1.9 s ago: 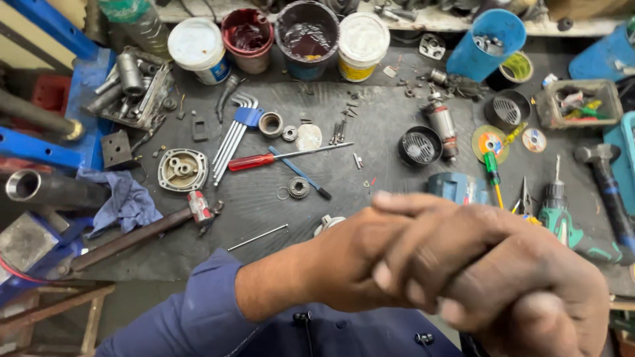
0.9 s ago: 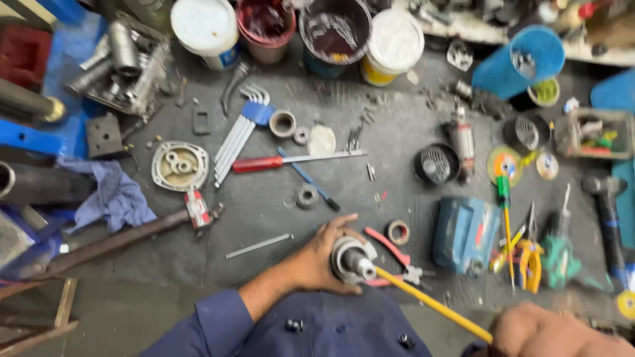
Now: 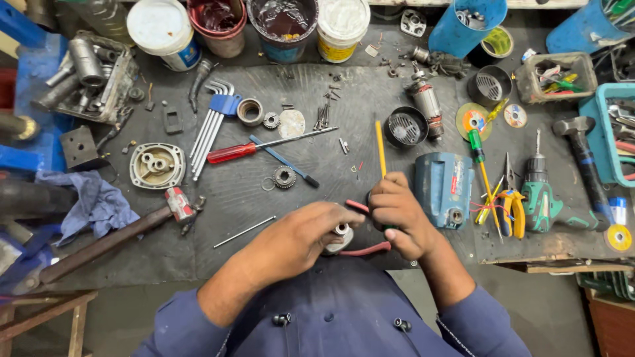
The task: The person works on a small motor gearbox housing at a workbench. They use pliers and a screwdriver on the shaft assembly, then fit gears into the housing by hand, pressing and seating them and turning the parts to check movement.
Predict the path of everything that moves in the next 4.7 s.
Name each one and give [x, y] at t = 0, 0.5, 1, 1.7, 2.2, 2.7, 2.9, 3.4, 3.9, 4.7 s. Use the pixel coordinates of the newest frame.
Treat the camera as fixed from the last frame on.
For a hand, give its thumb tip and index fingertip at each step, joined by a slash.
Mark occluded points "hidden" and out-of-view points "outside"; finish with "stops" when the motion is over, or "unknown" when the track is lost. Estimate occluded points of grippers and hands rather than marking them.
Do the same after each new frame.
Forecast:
silver gearbox housing with shaft: [337, 236] [330, 231] [322, 231] [165, 323] outside outside outside outside [302, 281] [316, 300]
left hand: [338, 242]/[351, 215] [325, 245]/[330, 196] [331, 250]/[310, 208] [106, 302]/[147, 289] outside outside outside/[164, 355] [199, 349]/[201, 349] [262, 264]/[263, 270] [308, 291]/[319, 239]
right hand: [383, 240]/[382, 223] [358, 224]/[355, 209] [348, 235]/[345, 223] [231, 333]/[226, 309] outside outside outside/[216, 351] outside/[257, 318] [291, 326]/[311, 245] [314, 341]/[306, 246]

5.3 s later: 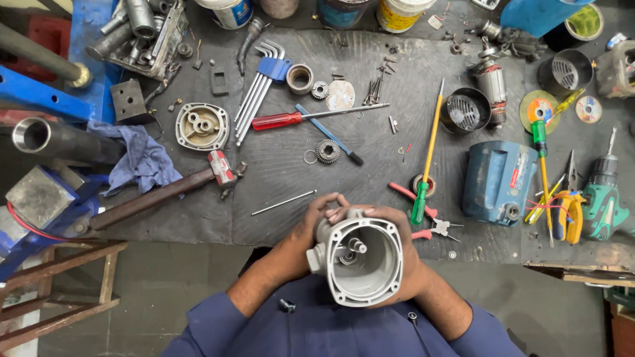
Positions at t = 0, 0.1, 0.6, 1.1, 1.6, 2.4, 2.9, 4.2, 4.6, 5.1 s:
silver gearbox housing with shaft: [359, 258] [363, 253] [375, 256] [353, 253] [354, 256] [356, 259] [357, 256] [368, 238] [367, 255] [369, 253]
large dark steel gear: [328, 152] [328, 152] [328, 152] [328, 152] [317, 159] [358, 251] [355, 247] [366, 230] [369, 245] [369, 246]
left hand: [341, 251]/[336, 201] [341, 249]/[334, 198] [319, 231]/[331, 197] [328, 169]/[317, 139] [330, 170]/[316, 146] [352, 276]/[347, 238] [346, 269]/[345, 254] [319, 258]/[317, 227] [316, 259]/[330, 243] [316, 252]/[330, 236]
right hand: [350, 301]/[370, 212] [354, 297]/[376, 208] [360, 300]/[384, 221] [348, 296]/[359, 213] [349, 308]/[368, 204] [347, 309]/[361, 213] [349, 307]/[361, 209] [364, 287]/[367, 221] [380, 273]/[369, 232] [385, 264]/[374, 230]

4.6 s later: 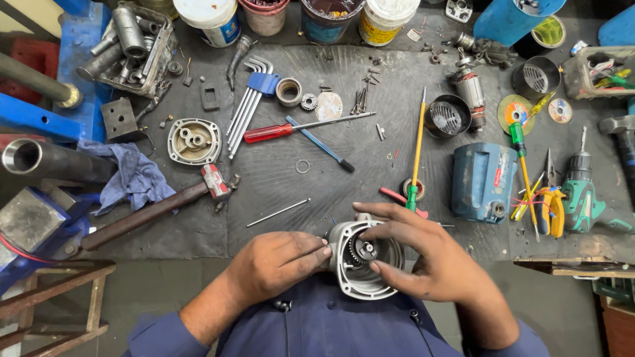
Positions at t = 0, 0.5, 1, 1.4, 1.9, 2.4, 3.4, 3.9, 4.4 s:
silver gearbox housing with shaft: [363, 258] [364, 257] [365, 256] [367, 247] [358, 249] [357, 247] [358, 233] [356, 241] [345, 251]
large dark steel gear: [364, 248] [366, 247] [363, 245] [365, 235] [389, 175] [381, 166] stops
small metal key pin: [379, 132] [379, 132] [379, 132] [379, 132] [379, 132] [372, 159] [353, 239] [341, 251] [337, 253]
left hand: [313, 266]/[326, 249] [313, 258]/[326, 241] [313, 255]/[329, 238] [323, 250]/[324, 238] [328, 275]/[313, 245] [327, 273]/[310, 246] [325, 275]/[317, 249] [336, 267]/[332, 244] [334, 261]/[337, 242]
right hand: [376, 275]/[363, 235] [380, 266]/[368, 233] [380, 255]/[368, 234] [390, 250]/[377, 226] [390, 185]/[388, 160] [376, 135]/[382, 128] [359, 253]/[355, 241] [348, 261]/[348, 248] [343, 261]/[341, 248]

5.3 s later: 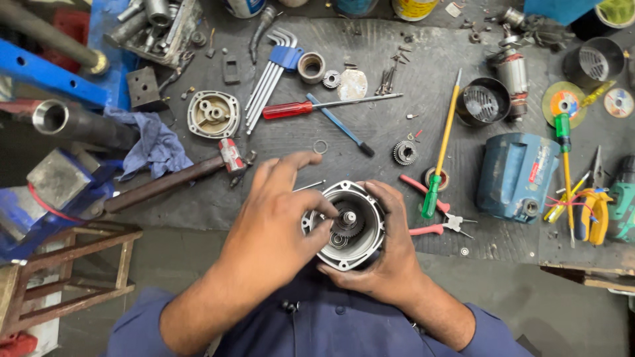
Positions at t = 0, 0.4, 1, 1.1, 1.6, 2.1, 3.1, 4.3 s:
silver gearbox housing with shaft: [344, 225] [335, 229] [336, 229] [336, 229] [336, 229] [247, 266] [102, 302] [327, 322]
left hand: [325, 230]/[327, 215] [323, 233]/[325, 221] [325, 231]/[329, 221] [326, 233]/[329, 223] [319, 237]/[320, 224] [202, 280]/[199, 268] outside [312, 203]/[323, 201]
right hand: [326, 268]/[369, 184] [313, 267]/[362, 190] [313, 265]/[362, 193] [314, 267]/[362, 194] [316, 267]/[366, 186] [238, 295]/[253, 230] [95, 283]/[102, 276] outside/[335, 313]

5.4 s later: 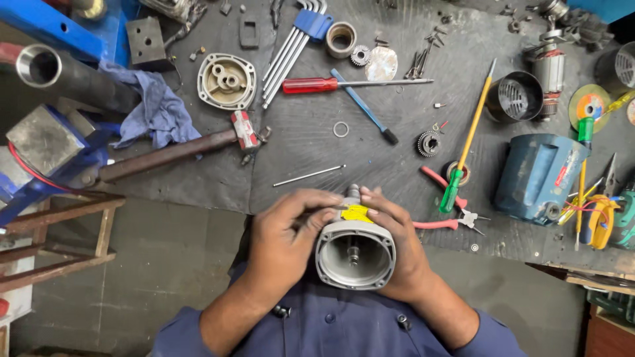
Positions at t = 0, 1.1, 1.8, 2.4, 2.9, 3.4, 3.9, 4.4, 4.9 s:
left hand: [330, 212]/[329, 201] [341, 248]/[341, 234] [353, 256]/[345, 241] [338, 261]/[345, 245] [336, 261]/[347, 239] [341, 257]/[342, 242] [344, 258]/[342, 248] [349, 251]/[347, 236] [348, 255]/[346, 237]
right hand: [341, 268]/[370, 215] [326, 258]/[366, 213] [328, 258]/[372, 214] stops

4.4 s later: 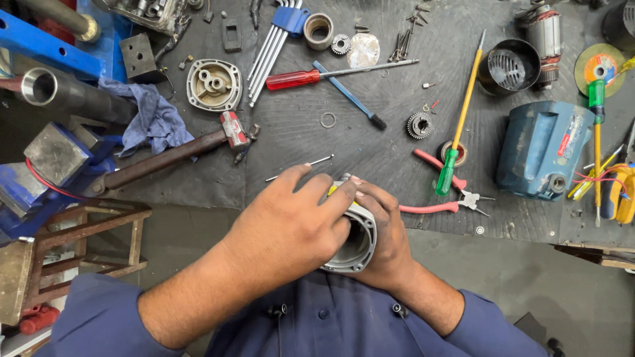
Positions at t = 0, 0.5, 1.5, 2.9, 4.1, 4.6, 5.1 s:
silver gearbox housing with shaft: [349, 233] [350, 236] [347, 233] [342, 231] [339, 232] [335, 232] [324, 230]
left hand: [330, 234]/[327, 220] [329, 239]/[327, 222] [329, 241]/[325, 237] [327, 238]/[339, 223] [319, 241]/[337, 222] [339, 242]/[331, 231] [326, 240]/[322, 228]
right hand: [322, 248]/[358, 193] [323, 247]/[358, 196] [324, 239]/[357, 196] [326, 238]/[360, 194] [327, 239]/[358, 196] [328, 236]/[357, 199] [321, 233]/[348, 198]

